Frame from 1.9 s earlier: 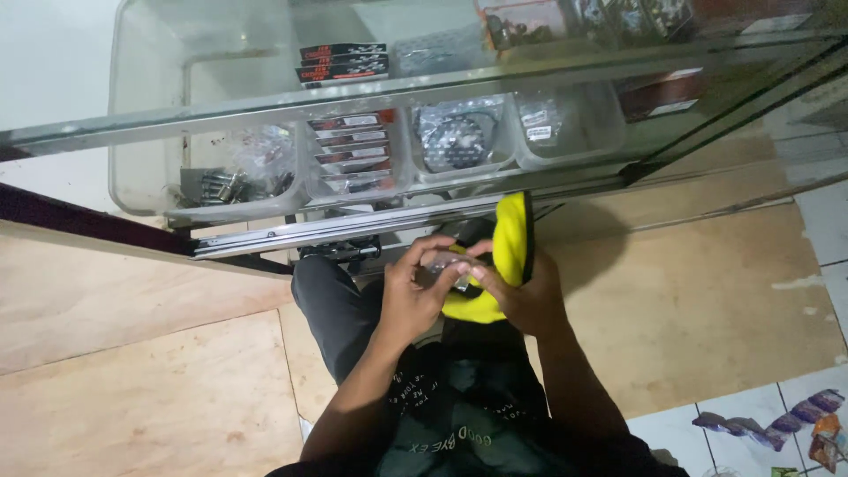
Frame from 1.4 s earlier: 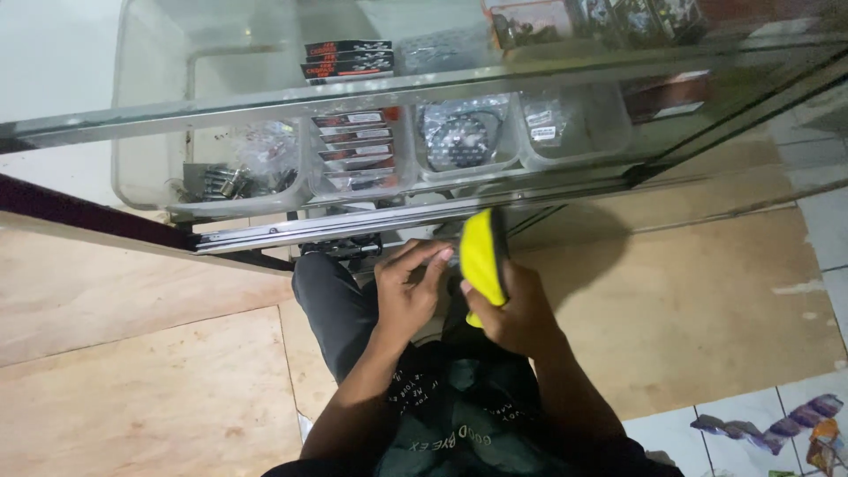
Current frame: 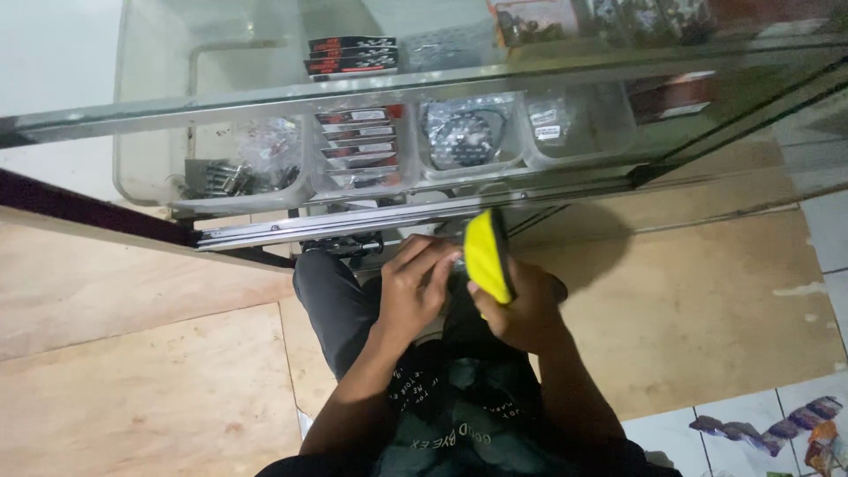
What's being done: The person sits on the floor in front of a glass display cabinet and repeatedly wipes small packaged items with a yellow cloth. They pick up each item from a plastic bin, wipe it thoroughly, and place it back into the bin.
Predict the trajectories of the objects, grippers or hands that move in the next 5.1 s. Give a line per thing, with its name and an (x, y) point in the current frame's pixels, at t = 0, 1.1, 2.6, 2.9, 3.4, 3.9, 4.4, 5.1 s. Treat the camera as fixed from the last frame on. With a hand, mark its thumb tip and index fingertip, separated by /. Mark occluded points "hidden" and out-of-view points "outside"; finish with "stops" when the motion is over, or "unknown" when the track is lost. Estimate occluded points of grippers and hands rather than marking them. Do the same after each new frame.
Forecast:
yellow and grey cloth: (488, 257) (504, 279) (577, 271) (583, 279) (582, 281) (571, 289) (527, 291) (502, 293)
small clear plastic packet: (456, 260) (466, 256) (572, 123) hidden hidden hidden hidden hidden
left hand: (454, 251)/(463, 252) (449, 255)/(451, 258) (551, 136)/(562, 126) (538, 124)/(538, 127) (548, 119)/(552, 124) (563, 131)/(595, 99) (234, 161)/(251, 125) (279, 125)/(284, 113)
right hand: (475, 289)/(485, 282) (501, 251)/(505, 264) (552, 276)/(570, 246) (555, 277)/(565, 268) (557, 280)/(562, 272) (548, 282)/(557, 267) (509, 294)/(513, 276) (488, 298)/(489, 287)

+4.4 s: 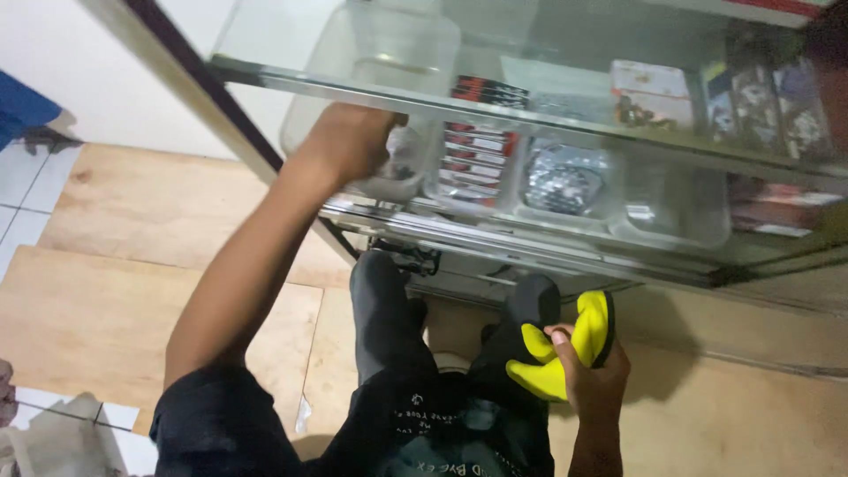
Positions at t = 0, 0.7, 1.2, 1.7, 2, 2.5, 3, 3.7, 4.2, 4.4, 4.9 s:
yellow and grey cloth: (578, 344) (553, 338) (530, 325) (491, 293) (492, 298) (483, 294) (485, 302) (481, 297) (522, 328) (525, 312) (557, 304)
small clear plastic packet: hidden hidden (376, 221) (462, 250) (503, 265) (505, 285) (482, 260) (497, 279) (487, 278) (507, 292) (506, 285)
left hand: (373, 144)/(396, 121) (410, 130)/(417, 122) (395, 220)/(403, 204) (480, 251)/(508, 260) (476, 251)/(518, 259) (461, 244)/(512, 258) (457, 240)/(501, 251) (454, 241)/(507, 259) (490, 286)/(497, 253) (488, 296)/(512, 238) (480, 273)/(493, 246)
right hand: (560, 340)/(568, 325) (538, 337)/(541, 328) (517, 337)/(513, 325) (485, 327)/(482, 298) (486, 334)/(485, 299) (482, 333)/(475, 300) (480, 341)/(477, 305) (477, 339)/(473, 295) (516, 309)/(518, 324) (514, 293)/(521, 286) (524, 301)/(553, 297)

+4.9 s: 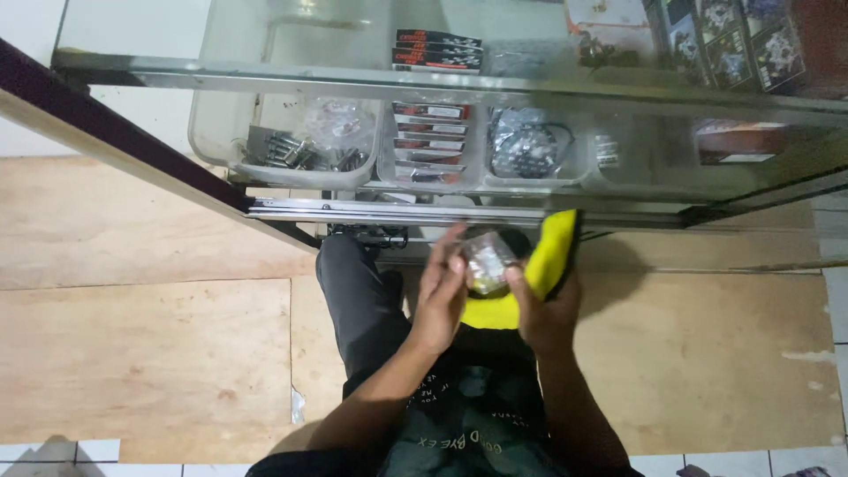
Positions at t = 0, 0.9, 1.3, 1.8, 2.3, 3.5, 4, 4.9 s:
yellow and grey cloth: (541, 268) (466, 286) (468, 284) (462, 282) (473, 304) (523, 283) (493, 273) (521, 276)
small clear plastic packet: (486, 261) (482, 257) (462, 241) (478, 254) (460, 244) (486, 269) (482, 268) (474, 266)
left hand: (458, 259)/(466, 221) (437, 235)/(486, 233) (433, 230)/(477, 227) (427, 232)/(483, 240) (453, 247)/(466, 231) (480, 272)/(489, 270) (482, 265)/(492, 274) (482, 267)/(464, 226)
right hand: (507, 272)/(535, 261) (468, 320)/(455, 307) (473, 306)/(463, 268) (469, 320)/(455, 288) (468, 326)/(462, 309) (503, 295)/(517, 290) (494, 297)/(494, 275) (506, 291)/(516, 293)

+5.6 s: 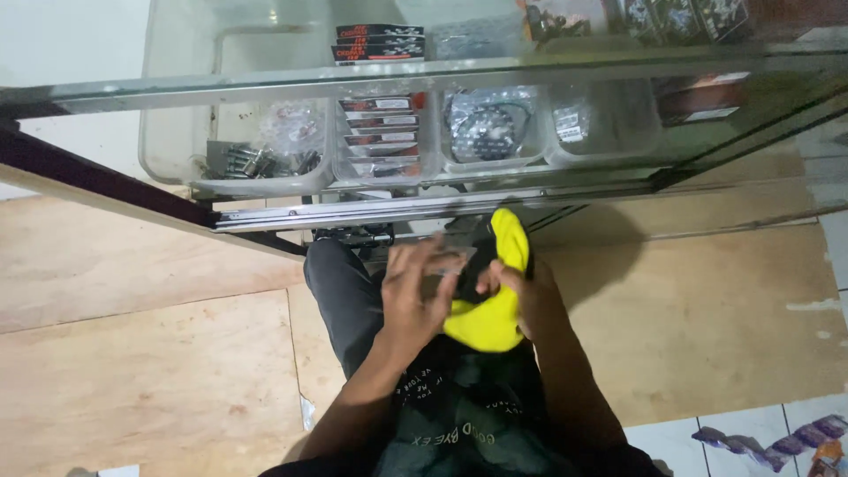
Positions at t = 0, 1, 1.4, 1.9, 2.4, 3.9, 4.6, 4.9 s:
yellow and grey cloth: (501, 285) (514, 256) (477, 295) (479, 298) (472, 290) (496, 285) (508, 262) (460, 273)
small clear plastic packet: (450, 261) (459, 253) (445, 240) (433, 239) (447, 246) (454, 268) (462, 264) (456, 240)
left hand: (459, 264)/(444, 233) (462, 256)/(461, 250) (449, 239)/(443, 238) (434, 235)/(432, 235) (425, 241)/(447, 233) (437, 244)/(452, 229) (445, 261)/(466, 243) (425, 249)/(464, 229)
right hand: (492, 262)/(491, 277) (509, 246)/(502, 261) (477, 303)/(480, 303) (483, 297)/(477, 297) (480, 298)/(476, 307) (482, 309)/(487, 284) (480, 257)/(493, 259) (469, 305)/(450, 276)

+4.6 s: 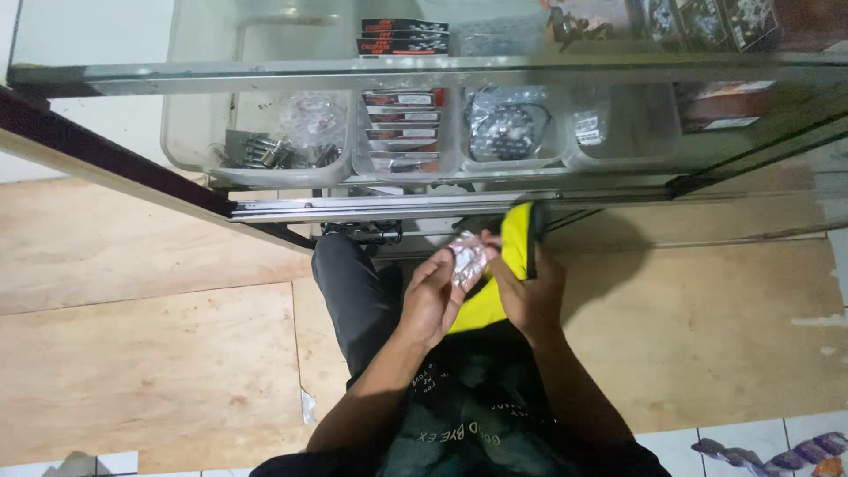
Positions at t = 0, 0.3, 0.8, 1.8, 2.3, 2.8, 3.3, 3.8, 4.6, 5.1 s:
yellow and grey cloth: (511, 258) (463, 268) (457, 261) (460, 252) (519, 263) (546, 264) (594, 267) (612, 273) (574, 286) (520, 287)
small clear plastic packet: (466, 258) (462, 234) (483, 245) (472, 252) (468, 255) (503, 289) (606, 183) hidden hidden hidden
left hand: (449, 255)/(470, 238) (431, 242)/(470, 224) (423, 229)/(467, 245) (445, 242)/(464, 230) (460, 251)/(470, 246) (503, 288)/(508, 257) (597, 177)/(614, 174) (580, 112)/(584, 111) (362, 163)/(389, 115) (320, 93)/(311, 86)
right hand: (484, 252)/(497, 255) (471, 300)/(454, 271) (469, 296)/(451, 256) (464, 288)/(454, 253) (481, 276)/(487, 252) (515, 292)/(522, 281) (557, 276)/(557, 269) (579, 275)/(581, 271) (546, 291)/(552, 279) (498, 300)/(499, 291)

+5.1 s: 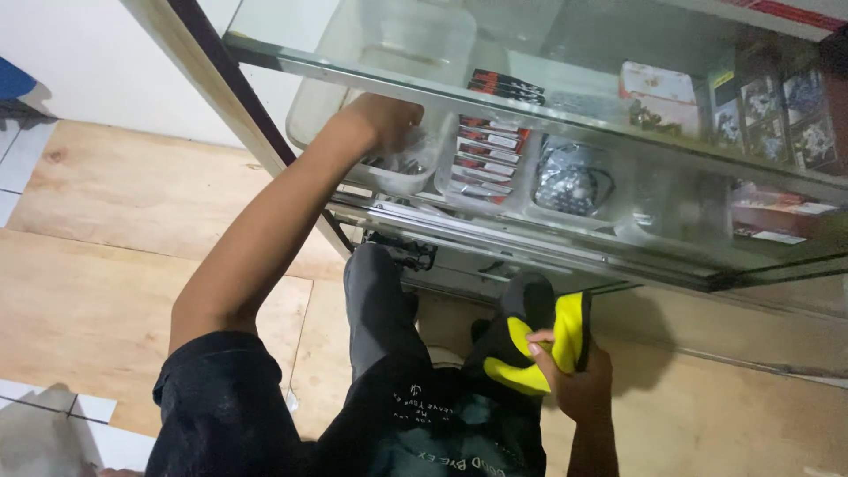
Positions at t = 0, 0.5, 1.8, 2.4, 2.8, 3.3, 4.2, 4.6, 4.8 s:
yellow and grey cloth: (559, 344) (558, 343) (522, 323) (499, 331) (505, 294) (501, 335) (503, 347) (506, 320) (506, 339)
small clear plastic packet: hidden (401, 212) (501, 290) (501, 281) (498, 282) stops
left hand: (411, 135)/(403, 128) (416, 219)/(423, 214) (486, 268)/(525, 273) (464, 258)/(514, 277) (487, 269)/(515, 285) (467, 268)/(503, 267) (478, 269)/(509, 284) (475, 275)/(504, 273) (476, 271)/(505, 270)
right hand: (535, 353)/(537, 345) (537, 354)/(535, 347) (513, 349)/(511, 309) (494, 367)/(487, 343) (496, 334)/(501, 288) (501, 371)/(494, 321) (502, 380)/(500, 371) (502, 358)/(500, 311) (506, 384)/(503, 343)

